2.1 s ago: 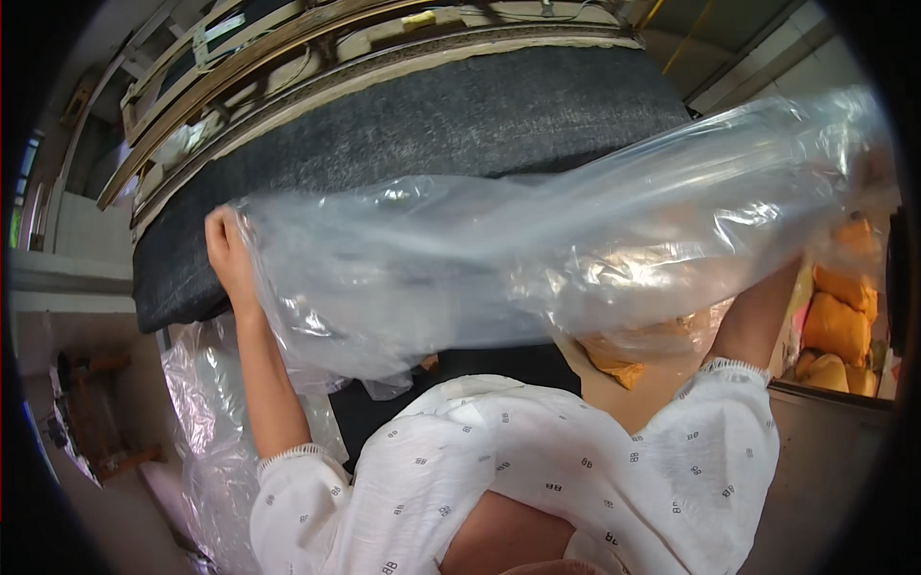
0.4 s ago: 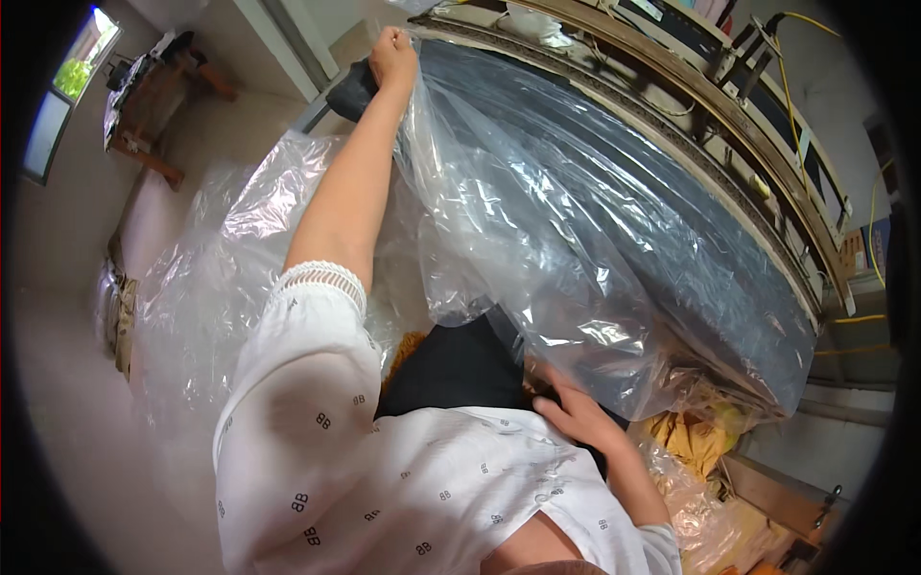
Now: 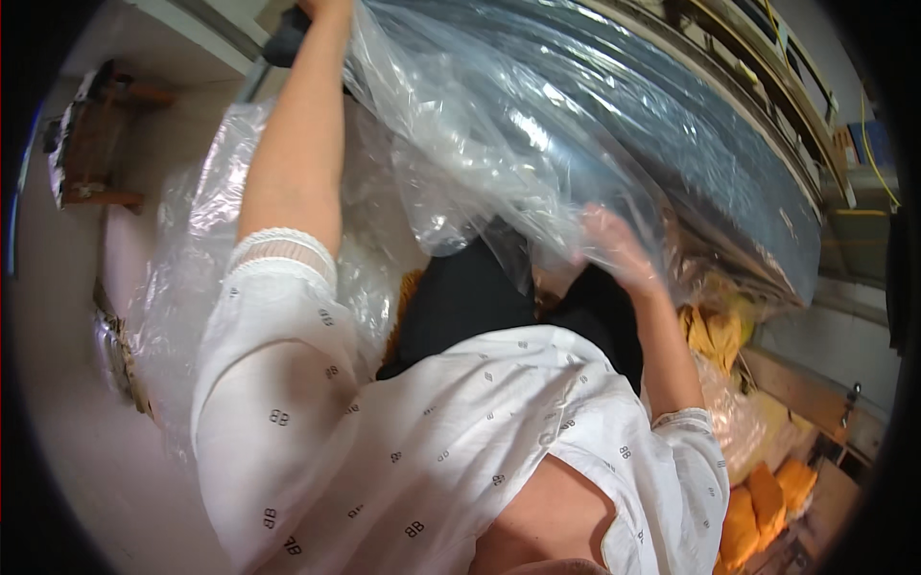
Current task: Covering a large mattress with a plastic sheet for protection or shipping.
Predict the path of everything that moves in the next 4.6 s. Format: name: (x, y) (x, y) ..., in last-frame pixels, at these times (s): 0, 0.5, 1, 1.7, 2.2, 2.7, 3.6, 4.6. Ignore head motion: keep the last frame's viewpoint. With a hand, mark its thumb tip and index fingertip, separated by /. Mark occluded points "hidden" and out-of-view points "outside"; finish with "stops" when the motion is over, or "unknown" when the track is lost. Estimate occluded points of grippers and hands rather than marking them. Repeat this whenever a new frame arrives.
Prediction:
clear plastic sheet: (532, 151) (560, 184) (610, 218) (512, 181) (610, 218) (631, 205) (583, 169) (603, 158)
left hand: outside outside outside outside outside (257, 0)/(256, 1) outside outside
right hand: (586, 231)/(572, 230) (635, 318)/(653, 294) (731, 344)/(727, 327) (712, 311)/(719, 300) (762, 335)/(760, 329) (803, 218)/(803, 218) (825, 192)/(826, 192) (819, 199)/(817, 210)

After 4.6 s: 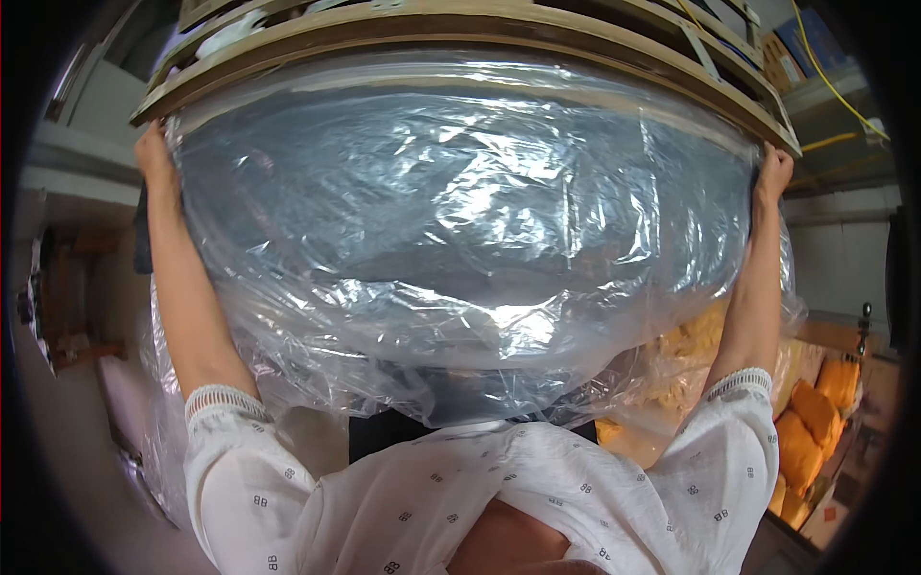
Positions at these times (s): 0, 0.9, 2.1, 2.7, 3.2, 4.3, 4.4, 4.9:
clear plastic sheet: (468, 237) (484, 257) (603, 283) (600, 296) (592, 306) (499, 241) stops
left hand: (158, 120)/(167, 123) (113, 237)/(100, 247) (349, 164)/(339, 165) (305, 212)/(300, 212) (321, 318)/(308, 313) (297, 58)/(281, 74) (295, 62)/(271, 82) (285, 68)/(273, 93)
right hand: (769, 141)/(770, 153) (717, 342)/(750, 334) (755, 189)/(767, 187) (738, 221)/(737, 198) (719, 158)/(728, 155) (714, 112)/(720, 117) (720, 115)/(734, 124) (748, 118)/(741, 127)

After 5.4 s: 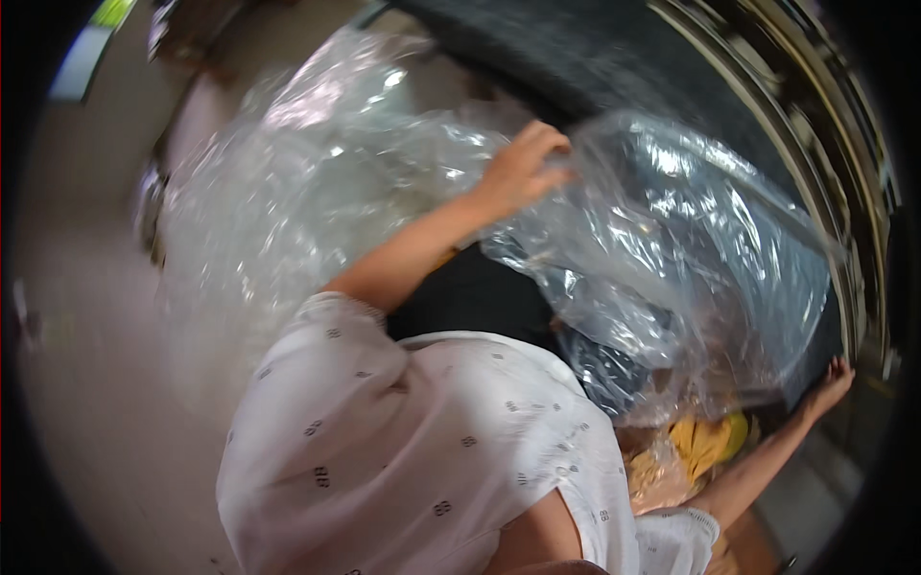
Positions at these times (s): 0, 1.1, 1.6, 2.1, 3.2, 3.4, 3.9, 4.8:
clear plastic sheet: (662, 266) (328, 210) (356, 216) (316, 303) (389, 227) (439, 223) (345, 230) (277, 281)
left hand: (567, 178)/(563, 149) (195, 133)/(187, 109) (434, 234)/(430, 208) (375, 276)/(377, 257) (449, 187)/(461, 183) (484, 171)/(489, 166) (450, 277)/(444, 270) (170, 397)/(162, 390)
right hand: (846, 369)/(842, 357) (844, 360)/(846, 348) (821, 378)/(825, 374) (824, 384)/(825, 384) (805, 336)/(814, 318) (805, 341)/(815, 323) (802, 332)/(812, 313) (810, 361)/(824, 344)

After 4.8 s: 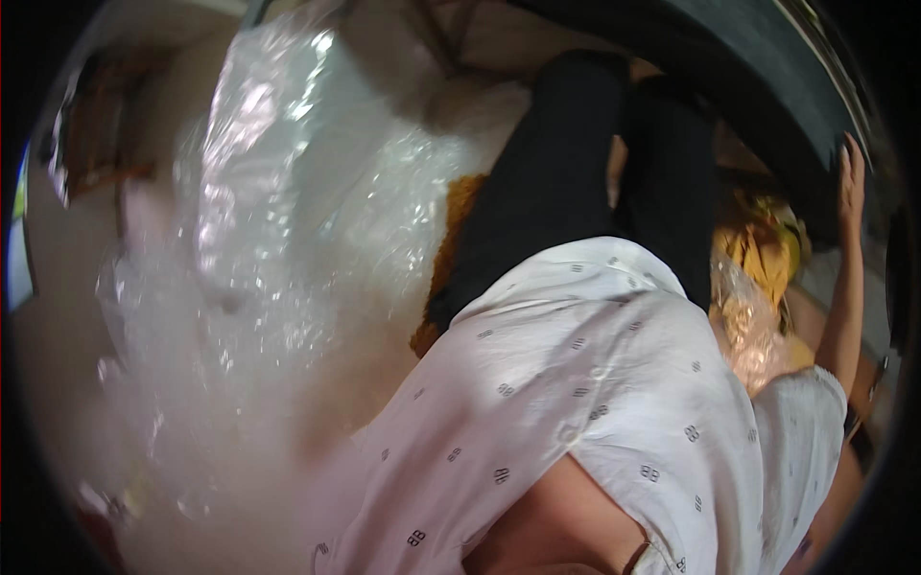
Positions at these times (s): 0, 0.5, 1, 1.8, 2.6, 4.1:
clear plastic sheet: (748, 331) (748, 331) (766, 299) (808, 255) (785, 165) (700, 62)
left hand: (275, 488)/(263, 487) (158, 292)/(147, 286) outside (655, 33)/(670, 10) outside outside
right hand: (842, 151)/(845, 134) (784, 280)/(780, 279) (748, 283)/(743, 286) unknown

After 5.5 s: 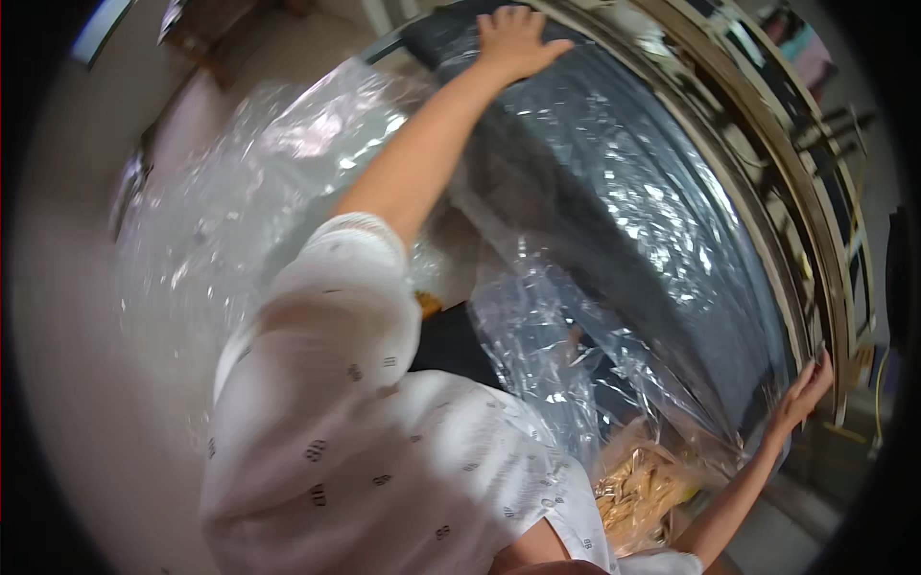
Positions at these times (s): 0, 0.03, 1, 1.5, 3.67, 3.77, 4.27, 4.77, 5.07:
clear plastic sheet: (612, 273) (608, 268) (623, 270) (667, 328) stops
clear plastic sheet: (324, 137) (324, 137) (306, 156) (355, 220) (576, 446) (569, 448) (591, 485) (595, 454) (603, 396)
left hand: (554, 43)/(529, 16) (554, 38)/(530, 14) (306, 146)/(310, 148) (482, 397)/(493, 379) (539, 491)/(543, 484) (547, 471)/(542, 463) (566, 439)/(557, 435) (570, 368)/(599, 367) (434, 133)/(459, 130)
right hand: (807, 370)/(818, 357) (797, 345)/(805, 322) (751, 284)/(765, 255) (492, 201)/(478, 177) outside outside (560, 548)/(572, 531) (674, 487)/(668, 480) (736, 486)/(723, 489)

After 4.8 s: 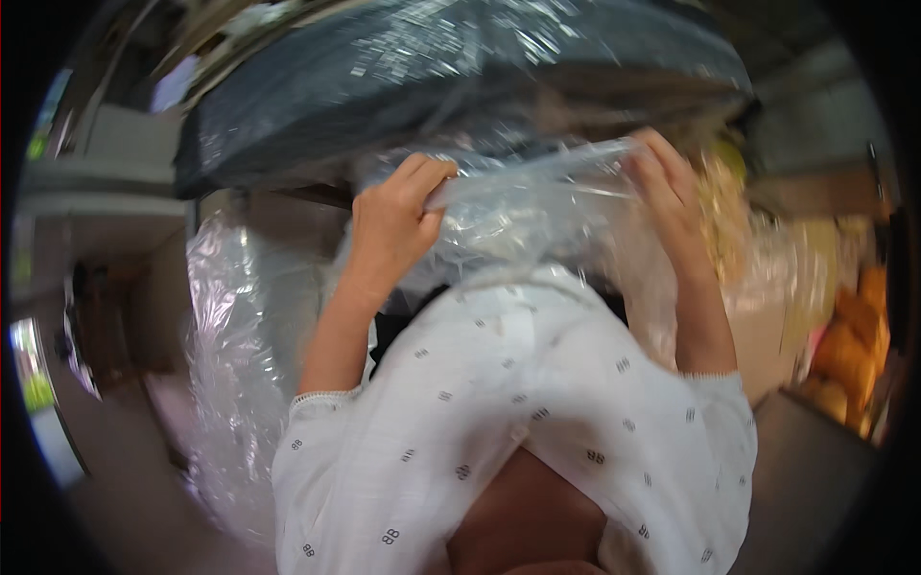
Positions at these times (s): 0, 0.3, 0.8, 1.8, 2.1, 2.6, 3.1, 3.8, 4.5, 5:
clear plastic sheet: (475, 79) (475, 79) (475, 79) (475, 79) (475, 79) (406, 84) (507, 66) (523, 102) (527, 83) (487, 89)
clear plastic sheet: (525, 216) (439, 176) (409, 139) (423, 142) (428, 147) (430, 147) (507, 128) (508, 158) (508, 216) (515, 174)
left hand: (433, 197)/(443, 170) (219, 208)/(226, 190) (170, 150)/(176, 144) (218, 110)/(222, 114) (210, 114)/(212, 115) (219, 105)/(214, 104) (189, 127)/(187, 129) (135, 211)/(135, 214) (170, 167)/(166, 170) (166, 170)/(164, 172)
right hand: (643, 156)/(632, 159) (698, 94)/(696, 110) (781, 86)/(769, 83) (747, 83)/(748, 95) (750, 80)/(748, 83) (753, 90)/(752, 90) (717, 43)/(720, 46) (692, 43)/(698, 42) (685, 27)/(691, 15) (691, 69)/(688, 66)

